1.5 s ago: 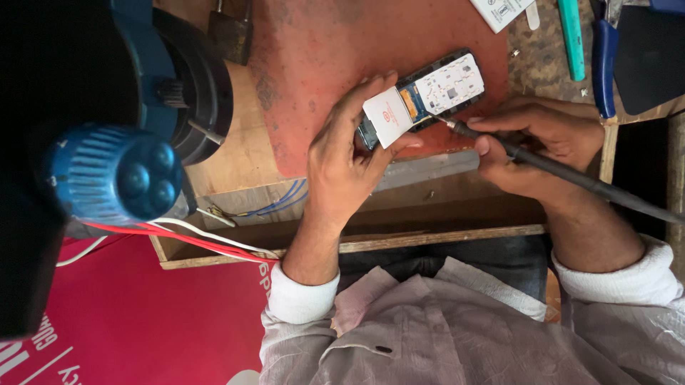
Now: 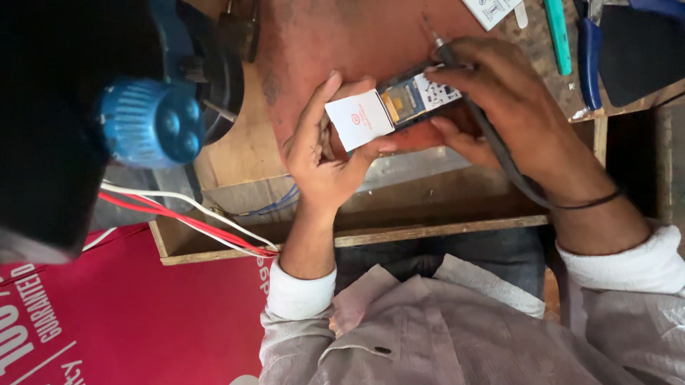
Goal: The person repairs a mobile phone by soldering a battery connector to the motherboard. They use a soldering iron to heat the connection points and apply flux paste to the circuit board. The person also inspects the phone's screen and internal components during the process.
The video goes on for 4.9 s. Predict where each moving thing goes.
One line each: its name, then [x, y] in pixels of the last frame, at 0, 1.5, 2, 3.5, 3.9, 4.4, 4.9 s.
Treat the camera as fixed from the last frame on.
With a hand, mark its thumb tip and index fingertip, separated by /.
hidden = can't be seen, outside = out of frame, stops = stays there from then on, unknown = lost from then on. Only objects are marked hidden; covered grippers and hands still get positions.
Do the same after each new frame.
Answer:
black soldering iron: [479, 115] [567, 141] [547, 156] [532, 166] stops
opened black mobile phone body: [415, 96] [430, 91] [430, 92] stops
white-backed phone screen with orange flex cable: [360, 119] [398, 107] stops
left hand: [386, 139]/[331, 76] [420, 127]/[387, 64] [414, 125]/[372, 53] stops
right hand: [433, 127]/[430, 74] [522, 115]/[527, 79] [471, 132]/[480, 112] [457, 140]/[467, 124] [451, 144]/[462, 122] stops

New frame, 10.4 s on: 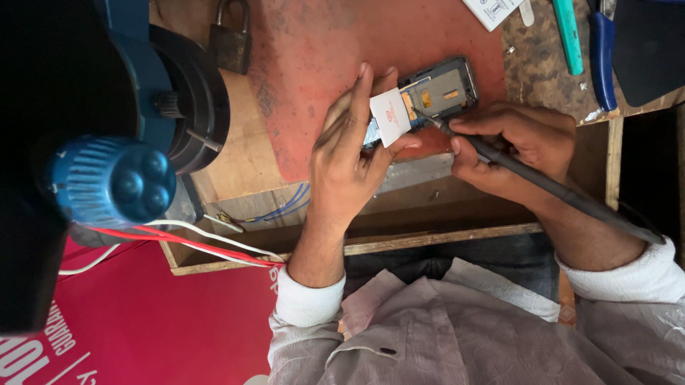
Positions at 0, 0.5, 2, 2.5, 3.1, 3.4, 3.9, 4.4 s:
black soldering iron: [533, 176] [531, 174] [532, 170] [528, 168] [530, 168] [537, 169] [625, 172] outside
opened black mobile phone body: [424, 101] [423, 102] [426, 100] [423, 100] [425, 100] [430, 100] [433, 103] [433, 85]
white-backed phone screen with orange flex cable: [391, 117] [390, 117] [393, 115] [391, 115] [392, 115] [396, 115] [396, 116] [385, 101]
left hand: [418, 137]/[362, 64] [417, 136]/[361, 63] [418, 133]/[366, 61] [420, 134]/[364, 60] [420, 134]/[366, 61] [420, 133]/[369, 61] [425, 138]/[373, 57] [417, 120]/[357, 47]
right hand: [449, 141]/[462, 123] [446, 138]/[458, 120] [447, 132]/[457, 113] [445, 128]/[457, 107] [450, 131]/[461, 112] [455, 128]/[468, 109] [574, 116]/[582, 105] outside

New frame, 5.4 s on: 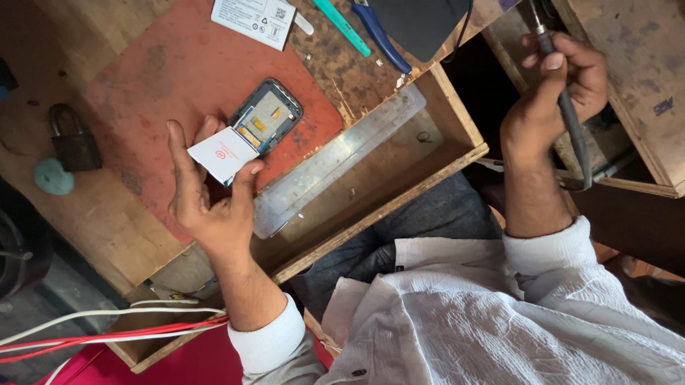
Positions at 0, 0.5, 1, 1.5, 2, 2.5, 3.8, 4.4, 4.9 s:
black soldering iron: [562, 96] [557, 95] [552, 97] [441, 154] [375, 148] [370, 149] [371, 143] [367, 140] [367, 139]
white-backed phone screen with orange flex cable: [223, 154] [222, 153] [223, 153] [236, 155] stops
left hand: [260, 155]/[174, 129] [260, 155]/[174, 129] [261, 156]/[178, 128] [266, 158]/[187, 124] [263, 164]/[184, 131] [266, 164]/[191, 135] stops
right hand: [555, 55]/[556, 44] [549, 55]/[553, 45] [544, 60]/[547, 49] [371, 136]/[372, 119] [312, 149]/[308, 134] [306, 151]/[304, 135] [306, 143]/[306, 132] [305, 139]/[306, 129] [306, 138]/[306, 126]

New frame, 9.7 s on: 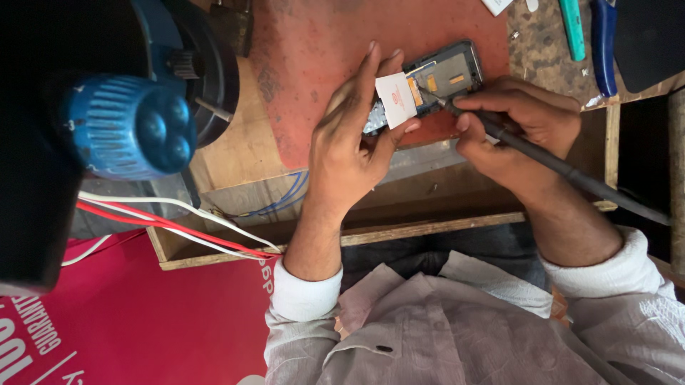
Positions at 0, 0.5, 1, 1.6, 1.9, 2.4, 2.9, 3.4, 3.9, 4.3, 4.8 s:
black soldering iron: [533, 152] [535, 155] [538, 157] [547, 166] [547, 166] [548, 166] [544, 162] [541, 161] [543, 160] [541, 159] [537, 155]
right hand: [456, 115]/[465, 102] [459, 116]/[464, 101] [459, 120]/[465, 102] [465, 127]/[470, 111] [468, 126]/[471, 113] [468, 129]/[472, 113] [466, 122]/[470, 108] [465, 121]/[468, 107] [466, 122]/[470, 105] [464, 119]/[467, 105] [458, 114]/[465, 103]

